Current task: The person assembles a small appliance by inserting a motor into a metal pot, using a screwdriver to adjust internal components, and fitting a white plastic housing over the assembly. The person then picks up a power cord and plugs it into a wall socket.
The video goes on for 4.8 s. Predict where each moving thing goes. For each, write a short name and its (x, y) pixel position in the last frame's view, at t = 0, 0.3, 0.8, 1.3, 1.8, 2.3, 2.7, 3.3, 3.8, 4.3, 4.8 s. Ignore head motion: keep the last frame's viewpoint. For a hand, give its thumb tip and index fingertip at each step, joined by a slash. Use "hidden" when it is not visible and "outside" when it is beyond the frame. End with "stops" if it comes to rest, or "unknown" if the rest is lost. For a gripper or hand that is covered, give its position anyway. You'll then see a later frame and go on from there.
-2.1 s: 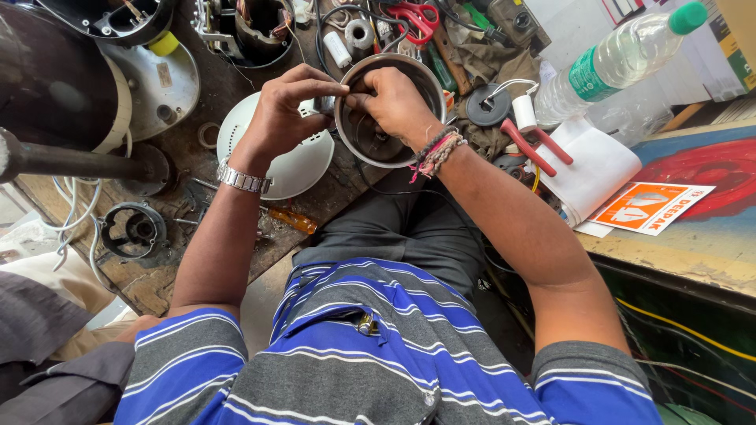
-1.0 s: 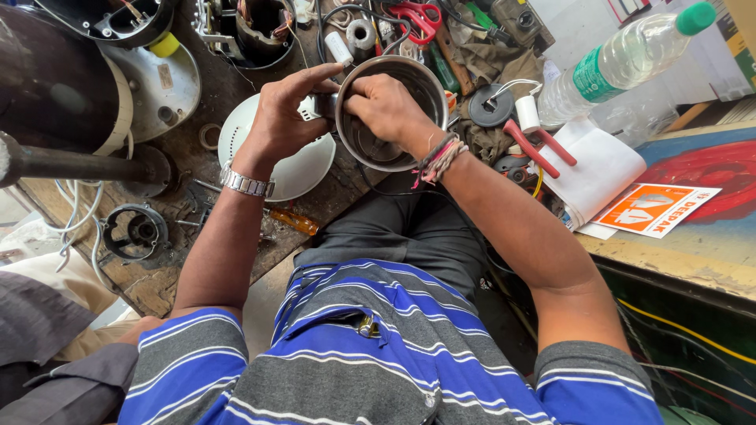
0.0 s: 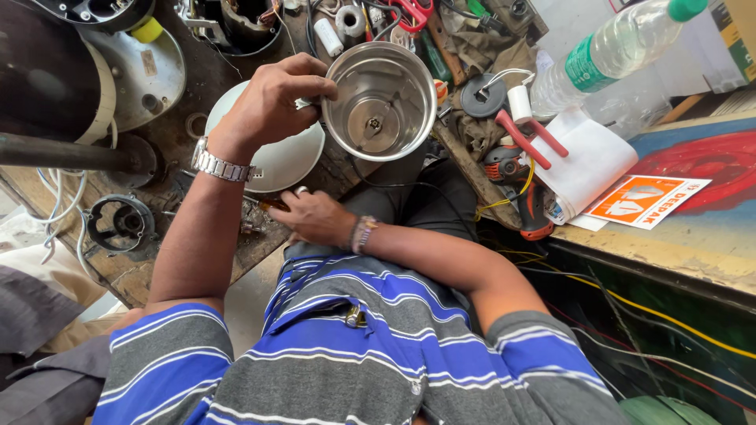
stainless steel mixer jar with handle: (378, 102) (371, 103) (372, 98) (365, 93) (362, 84) (362, 76) (364, 77) (379, 78) (379, 92) (373, 96) (371, 88)
long screwdriver with orange handle: (265, 202) (277, 206) (490, 151) (424, 116) (424, 105) (423, 93) (426, 97) (440, 87) (436, 103) (430, 107) (421, 107)
left hand: (316, 110)/(335, 91) (310, 112)/(328, 92) (310, 104)/(315, 27) (302, 99)/(303, 20) (302, 92)/(303, 15) (301, 82)/(307, 13) (304, 83)/(305, 13) (318, 82)/(321, 17) (321, 98)/(327, 40) (317, 104)/(326, 64) (308, 94)/(317, 53)
right hand: (290, 237)/(270, 211) (293, 226)/(275, 203) (529, 186)/(537, 167) (463, 137)/(468, 122) (460, 124)/(462, 109) (472, 84)/(471, 86) (484, 84)/(490, 77) (497, 107)/(497, 89) (488, 122)/(501, 106) (468, 132)/(479, 114) (444, 135)/(459, 107)

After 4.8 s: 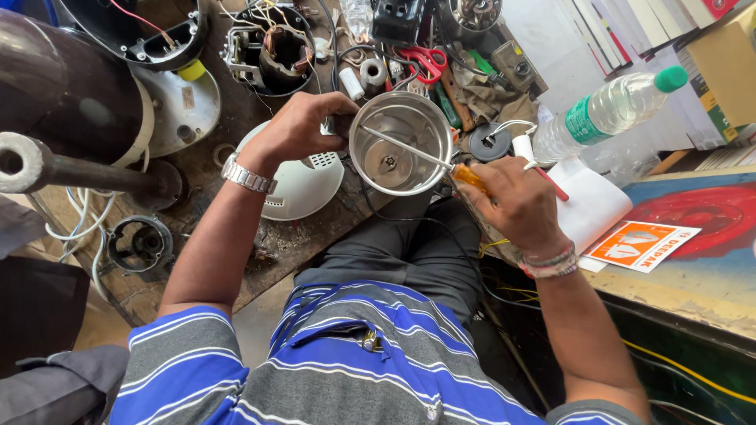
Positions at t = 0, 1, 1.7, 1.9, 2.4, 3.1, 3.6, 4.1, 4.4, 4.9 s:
stainless steel mixer jar with handle: (400, 143) (388, 131) (385, 125) (385, 125) (366, 108) (373, 128) (371, 136) (393, 185) (405, 198) (480, 185)
long screwdriver with orange handle: (446, 166) (435, 153) (466, 196) (467, 192) (453, 201) (441, 205) (446, 210) (418, 208) (443, 226) (526, 220)
left hand: (344, 144)/(357, 111) (333, 127)/(344, 99) (367, 195)/(338, 151) (388, 198)/(358, 145) (338, 147)/(321, 117) (331, 137)/(331, 107) (330, 139)/(331, 111) (355, 213)/(349, 178) (346, 208)/(353, 166) (230, 108)/(227, 117)
right hand: (464, 192)/(480, 168) (450, 162)/(448, 164) (445, 225)/(455, 223) (436, 218)/(447, 221) (423, 227)/(432, 232) (415, 231)/(424, 235) (419, 227)/(425, 240) (409, 234)/(416, 195) (432, 242)/(429, 234) (487, 233)/(497, 232)

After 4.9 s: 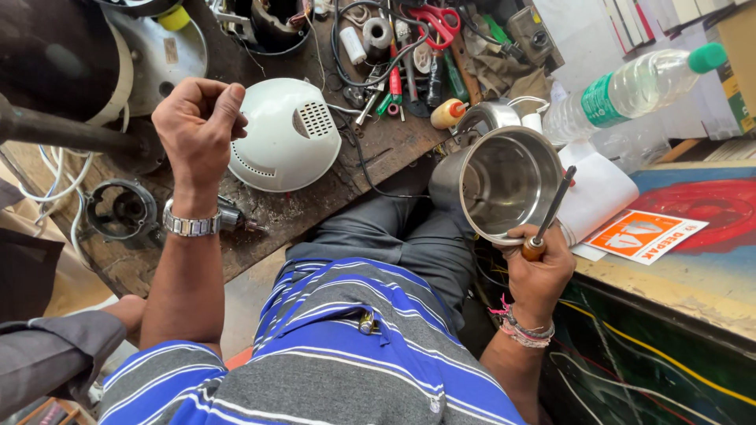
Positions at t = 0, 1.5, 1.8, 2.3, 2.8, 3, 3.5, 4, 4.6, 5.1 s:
stainless steel mixer jar with handle: (501, 184) (465, 187) (467, 190) (469, 190) (471, 195) (479, 196) (480, 195) (404, 165) (399, 163) (405, 175)
long screwdriver with orange handle: (546, 224) (520, 214) (524, 218) (524, 219) (525, 222) (531, 227) (524, 236) (412, 201) (532, 205) (355, 234)
white vented plastic housing: (282, 135) (282, 129) (273, 120) (276, 124) (283, 133) (290, 144) (291, 157) (312, 157) stops
left hand: (238, 87)/(234, 96) (289, 191)/(279, 86) (274, 164)/(261, 55) (272, 165)/(269, 69) (272, 178)/(275, 78) (281, 203)/(280, 101) (285, 219)/(298, 135) (347, 205)/(336, 127) (370, 216)/(358, 197) (390, 217)/(370, 226)
right hand: (503, 234)/(515, 234) (476, 230)/(486, 228) (477, 235)/(489, 231) (479, 235)/(490, 231) (480, 239)/(492, 236) (486, 241)/(498, 238) (487, 242)/(497, 239) (424, 215)/(425, 202) (492, 218)/(492, 211) (366, 275)/(374, 248)

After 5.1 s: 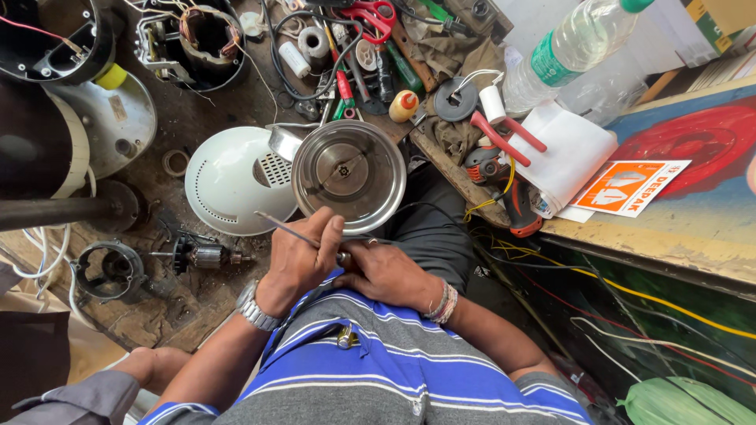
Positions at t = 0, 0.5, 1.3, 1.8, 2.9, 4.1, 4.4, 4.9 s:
stainless steel mixer jar with handle: (348, 176) (344, 176) (336, 199) (318, 212) (166, 167) (167, 156) (160, 155) (170, 156)
long screwdriver with orange handle: (317, 244) (295, 231) (284, 243) (255, 270) (96, 278) (101, 255) (98, 254) (111, 250)
small oil bottle with red nozzle: (403, 105) (403, 105) (447, 45) (451, 36) stops
bent metal socket wrench: (294, 125) (294, 125) (294, 125) (294, 125) (294, 125) (312, 123) (289, 133) (289, 133)
left hand: (344, 220)/(329, 233) (326, 205)/(309, 218) (301, 221)/(314, 196) (277, 241)/(290, 215) (123, 227)/(138, 193) (129, 210)/(135, 175) (122, 211)/(129, 177) (129, 207)/(134, 174)
right hand: (338, 283)/(342, 254) (425, 157)/(440, 134) (455, 64)/(493, 28) (378, 102)/(373, 86) (388, 70)/(384, 67) (353, 120)/(357, 113) (357, 115)/(364, 107) (334, 103)/(333, 100)

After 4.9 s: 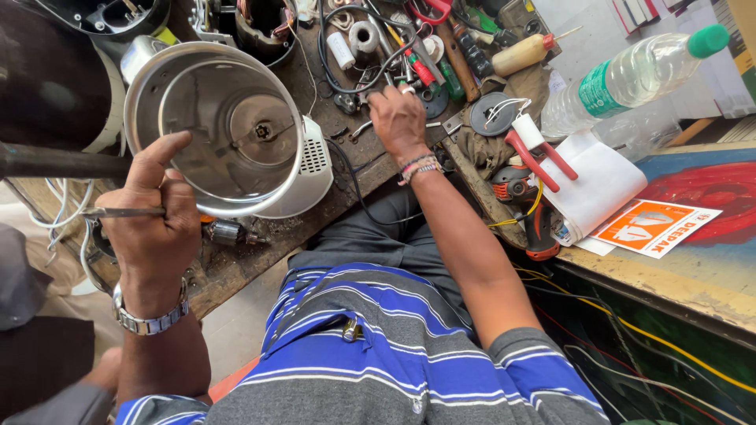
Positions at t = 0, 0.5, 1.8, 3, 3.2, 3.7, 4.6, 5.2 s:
stainless steel mixer jar with handle: (215, 129) (216, 131) (220, 129) (220, 127) (221, 129) (231, 132) (221, 144) (222, 146)
long screwdriver with orange handle: (144, 213) (149, 211) (160, 208) (159, 202) (161, 203) (177, 199) (147, 220) (149, 222)
small rectangular metal part: (364, 84) (364, 84) (364, 84) (364, 84) (364, 84) (411, 140) hidden hidden
left hand: (167, 173)/(178, 140) (177, 175)/(185, 144) (185, 176)/(193, 144) (182, 173)/(194, 143) (184, 173)/(195, 143) (195, 175)/(204, 147) (179, 187)/(191, 153) (178, 190)/(190, 157)
right hand: (371, 100)/(371, 97) (412, 116)/(414, 109) (373, 136)/(376, 126) (368, 90)/(374, 85) (347, 99)/(374, 90) (420, 147)/(427, 147) (357, 105)/(366, 102) unknown

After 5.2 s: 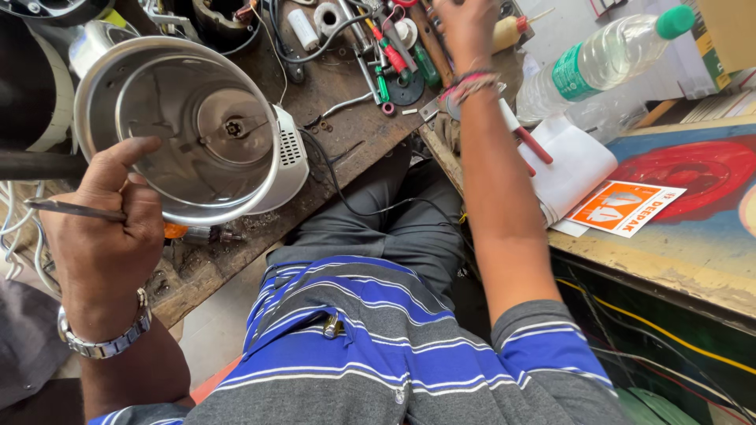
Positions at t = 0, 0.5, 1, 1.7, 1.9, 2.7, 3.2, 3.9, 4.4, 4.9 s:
long screwdriver with orange handle: (100, 215) (101, 206) (99, 205) (102, 200) (105, 200) (110, 199) (109, 199) (111, 195) (111, 201) (102, 204)
bent metal socket wrench: (345, 105) (345, 105) (353, 62) hidden hidden hidden hidden hidden hidden hidden
small screwdriver with green handle: (382, 83) (382, 83) (382, 83) (382, 83) (382, 83) (382, 83) (366, 80) stops
left hand: (133, 179)/(144, 142) (131, 176)/(144, 138) (132, 176)/(145, 143) (139, 174)/(149, 141) (141, 174)/(148, 139) (141, 166)/(154, 133) stops

